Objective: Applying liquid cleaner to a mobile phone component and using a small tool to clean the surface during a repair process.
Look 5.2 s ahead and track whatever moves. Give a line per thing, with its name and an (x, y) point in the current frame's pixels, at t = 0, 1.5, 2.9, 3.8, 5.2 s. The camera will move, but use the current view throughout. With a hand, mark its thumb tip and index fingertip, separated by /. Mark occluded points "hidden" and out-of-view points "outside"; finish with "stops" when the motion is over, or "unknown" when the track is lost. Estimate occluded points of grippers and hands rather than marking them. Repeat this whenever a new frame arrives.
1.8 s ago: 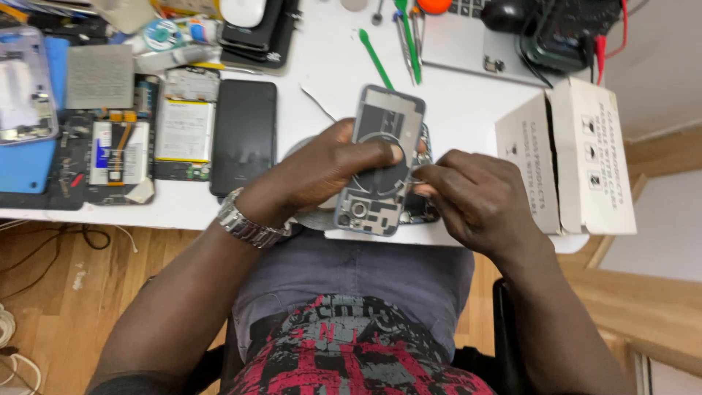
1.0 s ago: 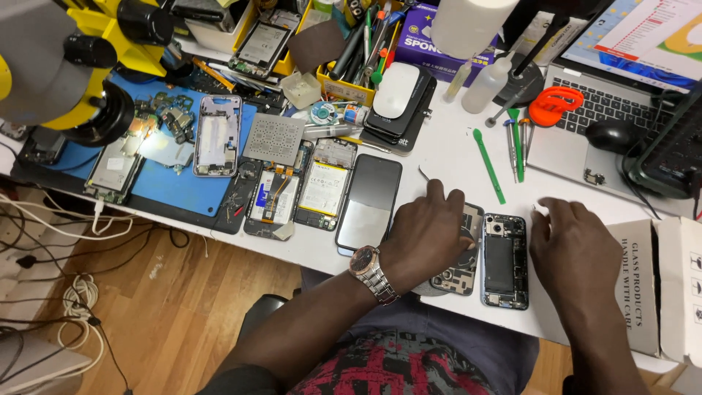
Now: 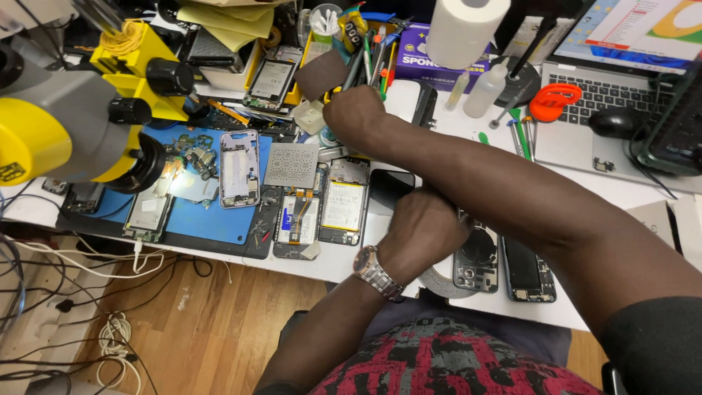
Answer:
opened blue phone body: (528, 269) (528, 269) (541, 272) (554, 261) (567, 140)
clear needle-tip squeeze bottle: (486, 90) (486, 90) (498, 151) (477, 162) (479, 173)
left hand: (474, 213)/(451, 217) (470, 168)/(463, 150) (502, 171)/(496, 136) (485, 177)/(483, 148) (485, 192)/(490, 155)

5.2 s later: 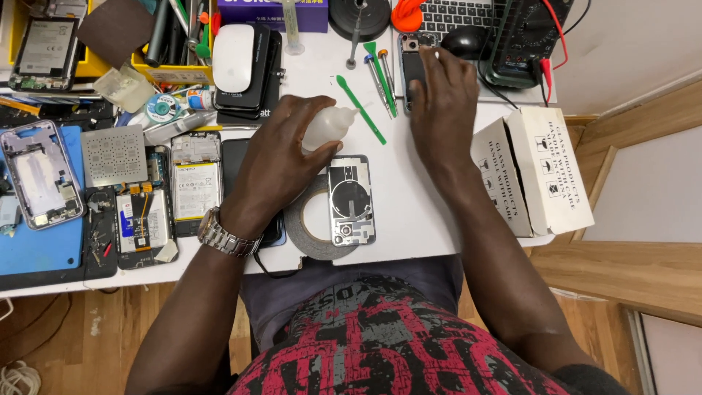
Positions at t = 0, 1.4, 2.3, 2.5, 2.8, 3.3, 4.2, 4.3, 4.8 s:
phone back cover with charging coil: (351, 200) (351, 200) (351, 200) (351, 200) (351, 200) (351, 200) (351, 200) (351, 200) (366, 194)
opened blue phone body: (414, 72) (426, 81) stops
clear needle-tip squeeze bottle: (326, 127) (381, 118) (346, 129) (341, 121) (329, 101) (359, 131) (335, 120) stops
small cotton swab: (437, 55) (401, 152) (391, 172) (391, 171) (387, 165) (383, 165) (383, 168) (384, 168) (392, 156)
left hand: (336, 146)/(331, 104) (371, 103)/(379, 107) (337, 122)/(347, 118) (324, 129)/(347, 108) (338, 119)/(327, 80) (353, 151)/(319, 107) (361, 186)/(328, 166) (371, 193)/(335, 158) (386, 173)/(375, 151)
right hand: (414, 88)/(422, 54) (411, 163)/(408, 160) (388, 173)/(384, 167) (388, 172)/(384, 167) (383, 168)/(380, 162) (377, 165)/(377, 161) (379, 167)/(377, 164) (380, 168)/(378, 165) (397, 156)/(393, 153)

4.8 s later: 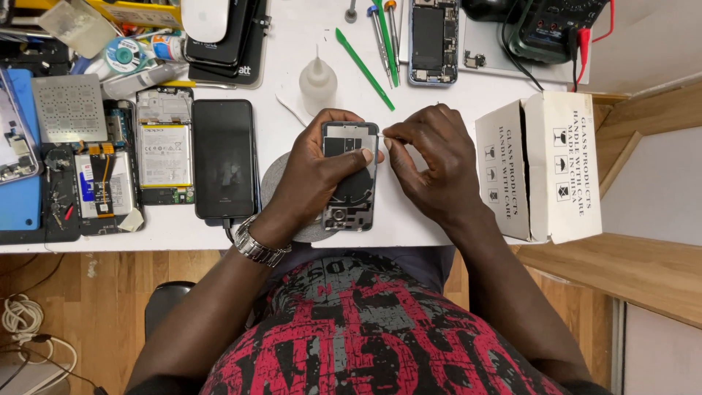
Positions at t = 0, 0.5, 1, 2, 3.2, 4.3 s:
small cotton swab: (383, 136) (376, 135) (373, 138) (373, 152) (372, 166) (372, 152)
left hand: (373, 156)/(364, 127) (365, 150)/(362, 133) (362, 152)/(360, 133) stops
right hand: (389, 135)/(383, 133) (383, 140)/(381, 143) (380, 142)/(378, 145) (379, 147)/(377, 151) (382, 160)/(379, 163) (375, 151)/(375, 155)

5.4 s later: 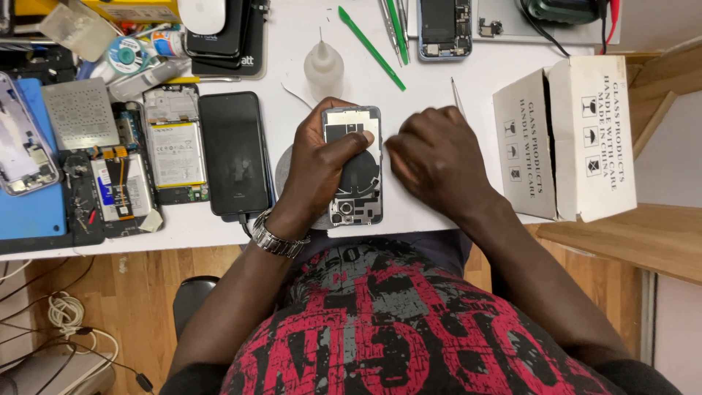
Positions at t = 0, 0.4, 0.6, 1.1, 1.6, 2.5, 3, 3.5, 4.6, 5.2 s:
right hand: (391, 140)/(393, 144) (409, 129)/(391, 122) (395, 127)/(385, 126) (393, 133)/(387, 131) (393, 134)/(387, 131) (389, 134)/(383, 130) (388, 141)/(383, 132) (387, 144)/(382, 133) stops

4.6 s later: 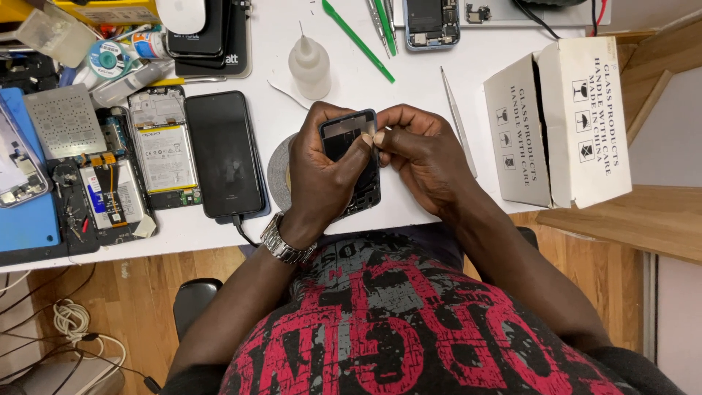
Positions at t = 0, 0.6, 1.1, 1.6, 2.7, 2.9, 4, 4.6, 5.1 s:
small cotton swab: hidden hidden (390, 128) (404, 134) (372, 133) (372, 136) (369, 110) (372, 114) (363, 110)
left hand: (364, 134)/(353, 121) (364, 134)/(353, 121) (361, 134)/(350, 121) (360, 130)/(349, 116) (355, 132)/(350, 111) (353, 133)/(349, 111) (362, 144)/(359, 114) (360, 146)/(360, 116) (379, 144)/(371, 130)
right hand: (376, 140)/(371, 128) (374, 144)/(369, 128) (376, 143)/(369, 129) (383, 122)/(378, 133) (386, 129)/(376, 137) (386, 133)/(375, 140) (387, 112)/(377, 119) (388, 109)/(376, 116) (371, 110)/(367, 103)

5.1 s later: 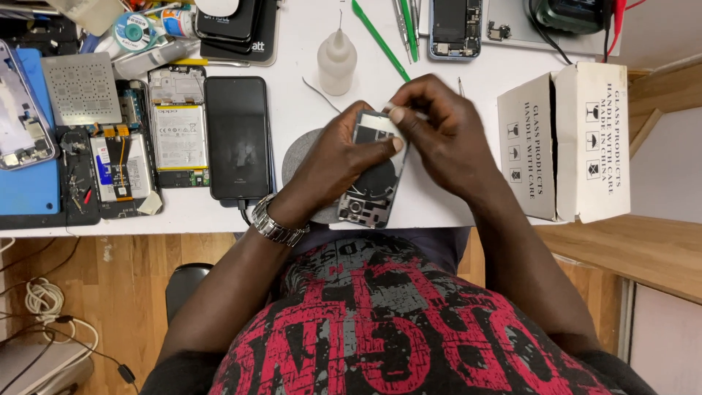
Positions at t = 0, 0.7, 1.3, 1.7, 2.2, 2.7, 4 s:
phone back cover with charging coil: (373, 170) (324, 128) (312, 127) (336, 114) (348, 110) (347, 100) (344, 96)
clear needle-tip squeeze bottle: (337, 63) (337, 63) (375, 74) (432, 206) (434, 209) (439, 214) (429, 204)
left hand: (402, 143)/(393, 130) (344, 123)/(342, 86) (327, 118)/(325, 101) (348, 103)/(343, 81) (358, 98)/(352, 76) (357, 89)/(348, 65) (353, 82)/(347, 63)
right hand: (396, 110)/(392, 104) (394, 139)/(398, 134) (352, 98)/(358, 59) (417, 196)/(405, 186) (417, 199)/(405, 189) (420, 207)/(413, 198) (413, 203)/(412, 182)

